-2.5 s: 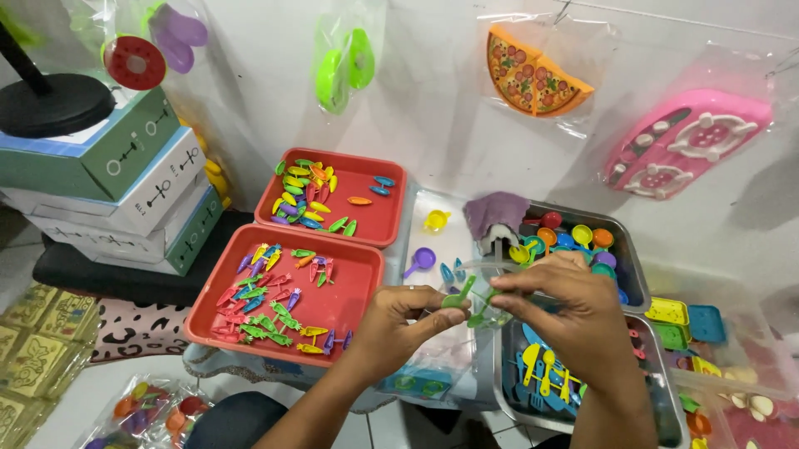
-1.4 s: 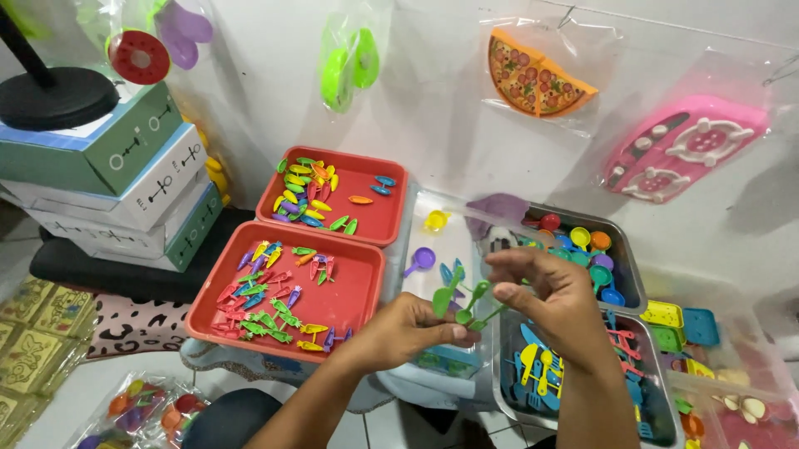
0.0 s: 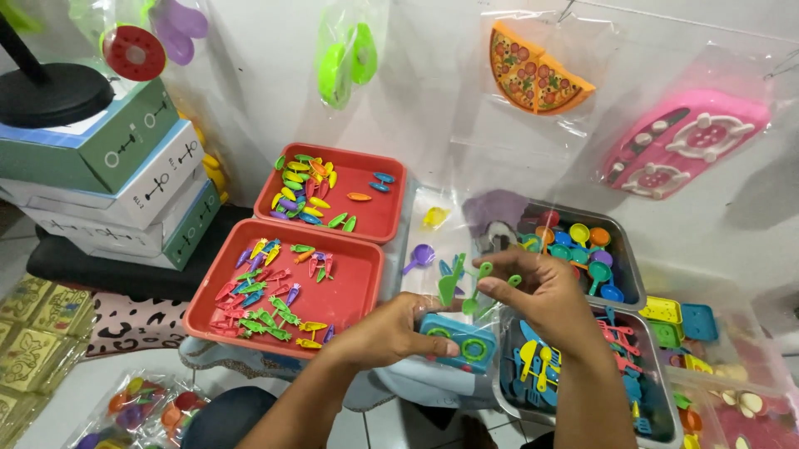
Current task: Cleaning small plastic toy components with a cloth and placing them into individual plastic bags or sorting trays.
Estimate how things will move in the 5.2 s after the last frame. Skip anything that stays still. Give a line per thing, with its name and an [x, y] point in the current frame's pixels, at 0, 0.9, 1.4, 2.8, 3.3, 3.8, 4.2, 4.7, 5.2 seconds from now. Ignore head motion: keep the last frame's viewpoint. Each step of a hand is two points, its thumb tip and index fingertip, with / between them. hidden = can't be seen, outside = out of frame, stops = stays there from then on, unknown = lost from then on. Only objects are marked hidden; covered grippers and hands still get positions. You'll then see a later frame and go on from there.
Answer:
clear plastic bag with blue toy stove: [467, 297] [469, 295] [466, 297] [478, 286] [478, 283] [463, 264] [427, 302] [431, 298] [420, 299]
green toy utensils: [464, 284] [464, 286] [460, 293] [459, 284] [460, 287] [454, 282] [429, 344] [425, 322] [419, 322]
left hand: [451, 354]/[466, 319] [449, 355]/[459, 331] [443, 354]/[462, 321] [453, 330]/[459, 311] [459, 328]/[459, 311] [449, 327]/[454, 293] [421, 272]/[435, 249] [424, 264]/[431, 251] [420, 264]/[430, 252]
right hand: [485, 286]/[482, 266] [477, 288]/[477, 272] [501, 275]/[496, 258] [475, 284]/[474, 275] [482, 292]/[484, 276] [493, 281]/[492, 267] [456, 330]/[448, 320] [483, 278]/[484, 264] [461, 276]/[470, 264]

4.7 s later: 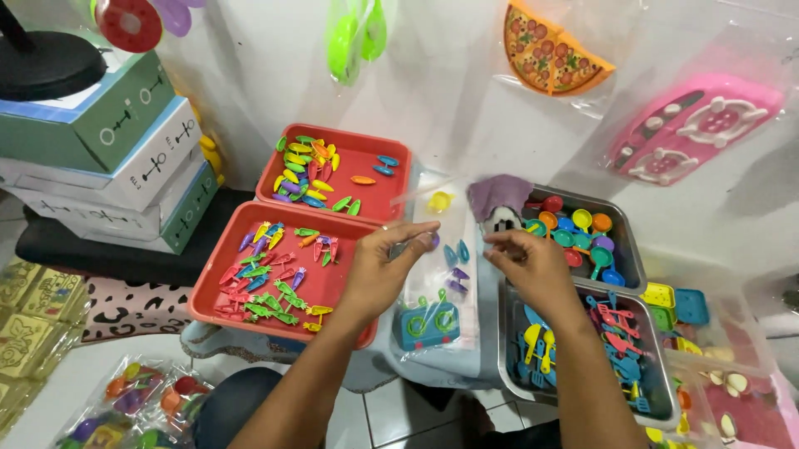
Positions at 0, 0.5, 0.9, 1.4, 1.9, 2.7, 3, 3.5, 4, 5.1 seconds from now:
clear plastic bag with blue toy stove: [437, 277] [427, 277] [422, 283] [434, 271] [512, 301] [448, 312] [453, 315] [445, 315] [444, 312] [468, 259]
green toy utensils: [431, 301] [426, 300] [421, 297] [423, 307] [427, 323] [432, 348] [434, 349] [431, 348] [435, 347] hidden
small purple toy pieces: [458, 281] [458, 281] [490, 262] [544, 230] [612, 304] [503, 248] [486, 247] [462, 262] [454, 253] [475, 268]
left hand: [432, 241]/[439, 229] [429, 242]/[438, 229] [430, 242]/[441, 228] [445, 257]/[450, 240] [496, 304]/[503, 286] [463, 287]/[468, 277] [465, 295]/[470, 284] [465, 291]/[469, 285] [458, 273]/[463, 264] [456, 311]/[466, 302]
right hand: [488, 257]/[488, 243] [465, 256]/[473, 244] [461, 292]/[461, 283] [560, 252]/[564, 225] [614, 317]/[625, 272] [515, 266]/[522, 247] [501, 263]/[503, 243] [480, 269]/[480, 253] [467, 267]/[470, 224] [486, 251]/[482, 239]

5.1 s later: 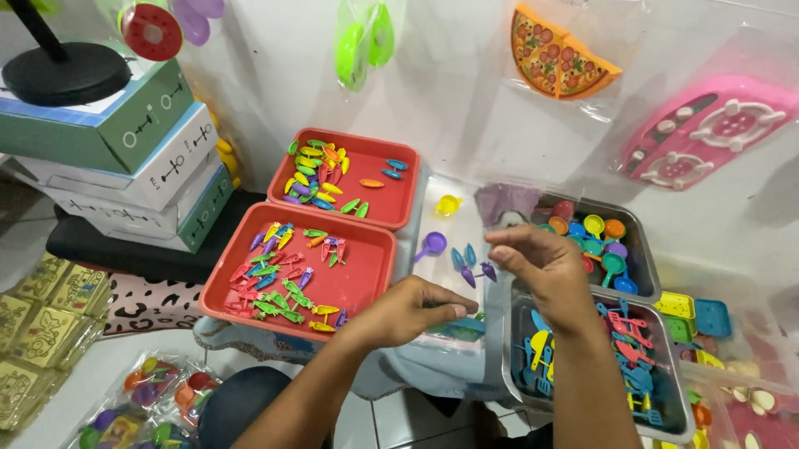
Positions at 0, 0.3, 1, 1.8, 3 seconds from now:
clear plastic bag with blue toy stove: [472, 264] [472, 259] [470, 252] [473, 261] [459, 251]
small purple toy pieces: [477, 273] [467, 268] [461, 267] [466, 283] [450, 265]
left hand: [460, 316]/[470, 308] [459, 306]/[470, 303] [460, 310]/[473, 296] [458, 319]/[468, 288] [451, 305]/[450, 282]
right hand: [490, 257]/[486, 245] [483, 257]/[478, 249] [481, 264]/[478, 256] [483, 270]/[477, 256] [464, 290]/[459, 264]

